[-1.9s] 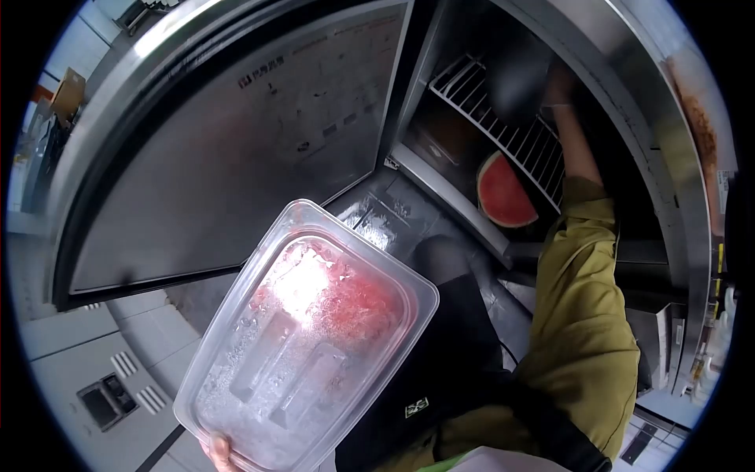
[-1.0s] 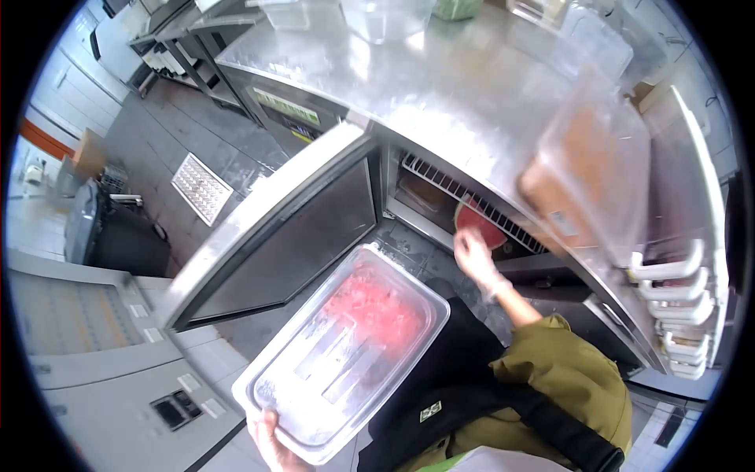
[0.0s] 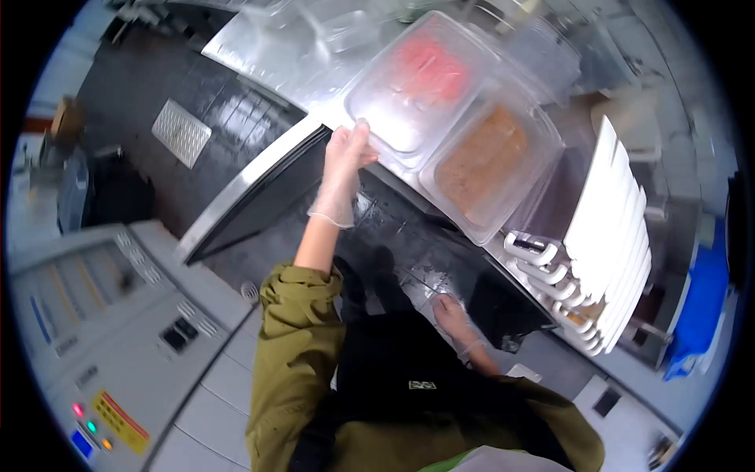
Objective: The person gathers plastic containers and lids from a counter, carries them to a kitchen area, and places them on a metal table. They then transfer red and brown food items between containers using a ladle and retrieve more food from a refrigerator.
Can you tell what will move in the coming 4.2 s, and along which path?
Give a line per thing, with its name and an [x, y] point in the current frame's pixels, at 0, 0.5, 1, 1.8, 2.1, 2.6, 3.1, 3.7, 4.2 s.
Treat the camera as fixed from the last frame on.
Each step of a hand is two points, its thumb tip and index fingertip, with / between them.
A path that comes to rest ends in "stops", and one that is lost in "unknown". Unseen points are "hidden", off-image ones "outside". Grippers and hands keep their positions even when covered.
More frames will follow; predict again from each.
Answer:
large clear tub of red food: [415, 94] [412, 94] [412, 94] [421, 84] [416, 80] [417, 75] [415, 94] [390, 99] [369, 74]
clear plastic lid: [415, 90] [415, 88] [415, 88] [427, 73] [423, 76] [535, 63] [494, 131] [501, 102] [501, 102]
steel refrigerator door: [260, 195] [263, 211] [339, 232] hidden hidden hidden hidden hidden hidden
left hand: [366, 127]/[365, 131] [235, 229]/[219, 232] [390, 254]/[401, 258] [363, 70]/[357, 62] [350, 78]/[348, 74] [368, 52]/[375, 48] [370, 78]/[388, 67] [340, 77]/[353, 79] [325, 6]/[328, 32]
right hand: [434, 301]/[433, 302] [423, 321]/[419, 323] [412, 316]/[404, 315] [439, 106]/[460, 113] [458, 108]/[456, 114] [576, 104]/[576, 117] [465, 138]/[472, 132] [405, 125]/[413, 135] [364, 80]/[380, 79]

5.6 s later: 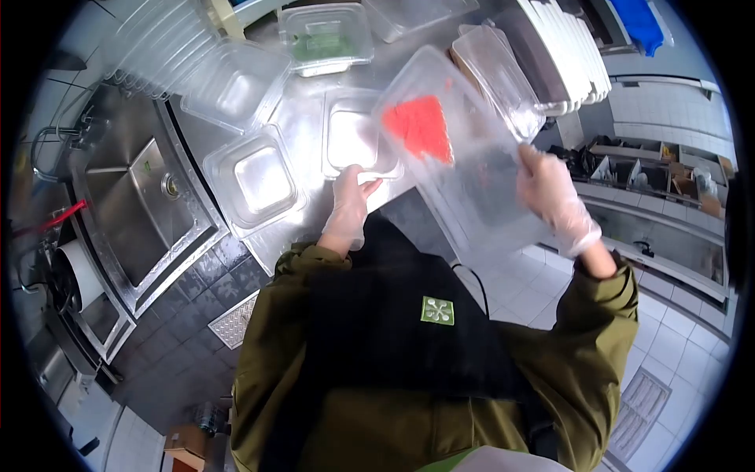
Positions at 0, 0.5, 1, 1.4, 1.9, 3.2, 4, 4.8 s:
large clear tub of red food: [462, 156] [458, 152] [460, 157] [478, 163] [488, 164] [481, 159] [473, 153] [430, 138]
small clear square tub: [359, 135] [362, 130] [361, 129] [361, 123] [362, 125] [366, 126] [356, 124] [330, 123]
left hand: [360, 164]/[363, 162] [365, 161]/[368, 157] [363, 159]/[368, 156] [355, 158]/[360, 155] [357, 155]/[362, 154] [368, 161]/[372, 157] [356, 165]/[357, 160] [373, 178]/[369, 177]
right hand: [526, 167]/[521, 158] [519, 173]/[514, 160] [526, 181]/[520, 168] [535, 203]/[525, 189] [546, 203]/[541, 192] [539, 193]/[530, 180] [510, 192]/[503, 178] [454, 180]/[451, 169]

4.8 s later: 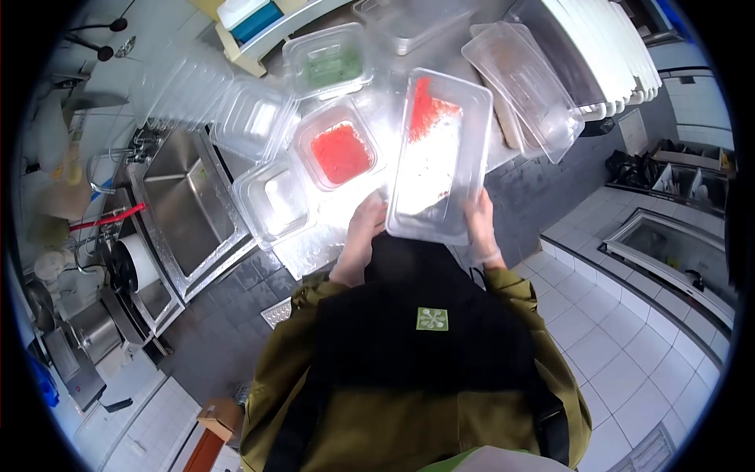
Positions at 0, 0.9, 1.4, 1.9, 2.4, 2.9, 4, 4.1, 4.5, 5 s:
large clear tub of red food: [439, 156] [471, 130] [486, 139] [484, 140] [484, 137] [470, 127] hidden hidden hidden hidden
clear plastic lid: [523, 90] [525, 89] [566, 109] [487, 139] [457, 124] [453, 117] hidden hidden hidden hidden
large clear tub of brown grains: [519, 90] [519, 90] [519, 90] [519, 90] [519, 90] [517, 90] [466, 120] [459, 118] stops
clear plastic lid with notch: hidden hidden hidden [542, 94] [542, 94] [522, 88] [474, 118] [464, 115] [571, 73] [530, 83]
left hand: [376, 200]/[381, 196] [444, 188]/[435, 179] [457, 186]/[444, 180] [432, 190]/[440, 186] [430, 158]/[423, 160] [427, 154]/[420, 150] [453, 147]/[430, 149] [446, 150]/[423, 148] [544, 154]/[526, 130] [442, 142]/[409, 128]
right hand: [465, 200]/[463, 188] [574, 134]/[570, 141] [621, 151]/[612, 152] [484, 206]/[483, 204] [505, 165]/[509, 153] [560, 127]/[569, 126] [533, 170]/[532, 172] [525, 172]/[524, 169] [584, 167]/[580, 169] [576, 144]/[572, 134]

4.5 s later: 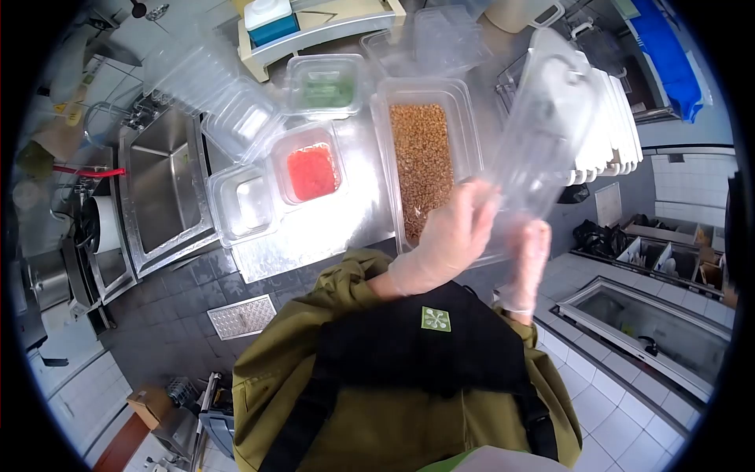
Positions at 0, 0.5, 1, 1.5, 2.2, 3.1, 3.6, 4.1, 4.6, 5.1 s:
clear plastic lid with notch: [537, 136] [508, 141] [495, 145] stops
perforated steel ladle: [156, 12] [156, 12] [156, 12] [156, 12] [156, 12] outside outside [373, 23] [463, 179] [456, 117]
left hand: [491, 206]/[478, 181] [404, 181]/[377, 163] [402, 170]/[386, 171] [137, 21]/[134, 20] outside unknown
right hand: [533, 224]/[530, 226] [535, 204]/[533, 194] [475, 178]/[476, 177] [514, 181]/[510, 179] outside outside outside outside [476, 216]/[463, 214] [468, 153]/[468, 131]

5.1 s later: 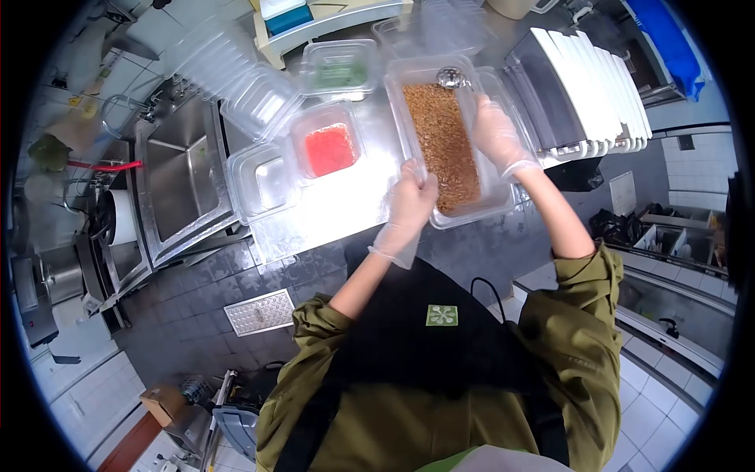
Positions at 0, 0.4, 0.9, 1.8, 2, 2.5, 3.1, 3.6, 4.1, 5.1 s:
small clear square tub: [264, 181] [264, 181] [264, 181] [264, 181] [264, 181] [264, 181] [237, 212] [99, 173] [109, 185] [380, 131]
perforated steel ladle: [466, 92] [456, 96] [460, 120] [459, 184] [455, 193] [472, 205] [489, 208] [486, 208] [486, 209] [431, 142]
left hand: [432, 178]/[412, 163] [433, 174]/[415, 158] [422, 168]/[407, 150] [419, 152]/[408, 159] [417, 150]/[407, 157] [273, 181]/[255, 176] [218, 242]/[215, 224] [107, 203]/[99, 166] [115, 198]/[101, 199] [331, 173]/[334, 128]
right hand: [480, 118]/[478, 98] [460, 131]/[463, 107] [475, 143]/[465, 113] [471, 219]/[469, 217] [461, 217]/[468, 219] [484, 217]/[475, 216] [510, 231]/[508, 227] [509, 231]/[504, 228] [512, 236]/[507, 234] [463, 261]/[461, 212]

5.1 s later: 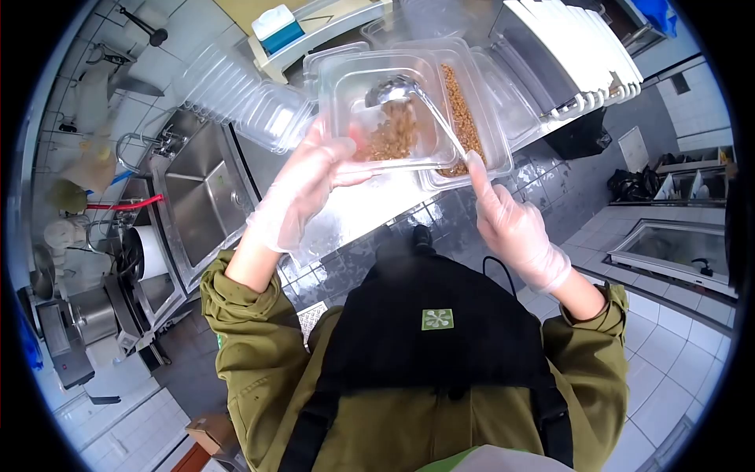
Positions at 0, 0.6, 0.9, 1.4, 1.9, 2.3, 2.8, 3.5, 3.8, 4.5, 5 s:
small clear square tub: [389, 110] [365, 124] [370, 133] [371, 125] [375, 131] [376, 128] [398, 104] [369, 118] [357, 127] [366, 127] [372, 128]
perforated steel ladle: [436, 116] [488, 86] [468, 85] [486, 149] [481, 154] [494, 143] [451, 104] [483, 88] [453, 83] [465, 149] [478, 154]
left hand: [353, 147]/[347, 113] [334, 164]/[318, 134] [339, 174]/[325, 144] [349, 163]/[328, 136] [356, 167]/[337, 145] [355, 163]/[338, 135] [365, 133]/[356, 104] [344, 153]/[329, 123] [332, 165]/[319, 137] [345, 159]/[328, 138] [359, 157]/[344, 135]
right hand: [489, 211]/[475, 159] [515, 131]/[507, 90] [492, 115]/[481, 89] [511, 175]/[507, 174] [496, 144]/[498, 150] [535, 153]/[512, 150] [497, 181]/[485, 127] [518, 133]/[500, 109] [472, 117]/[465, 91] [489, 172]/[486, 170] [508, 155]/[513, 165]

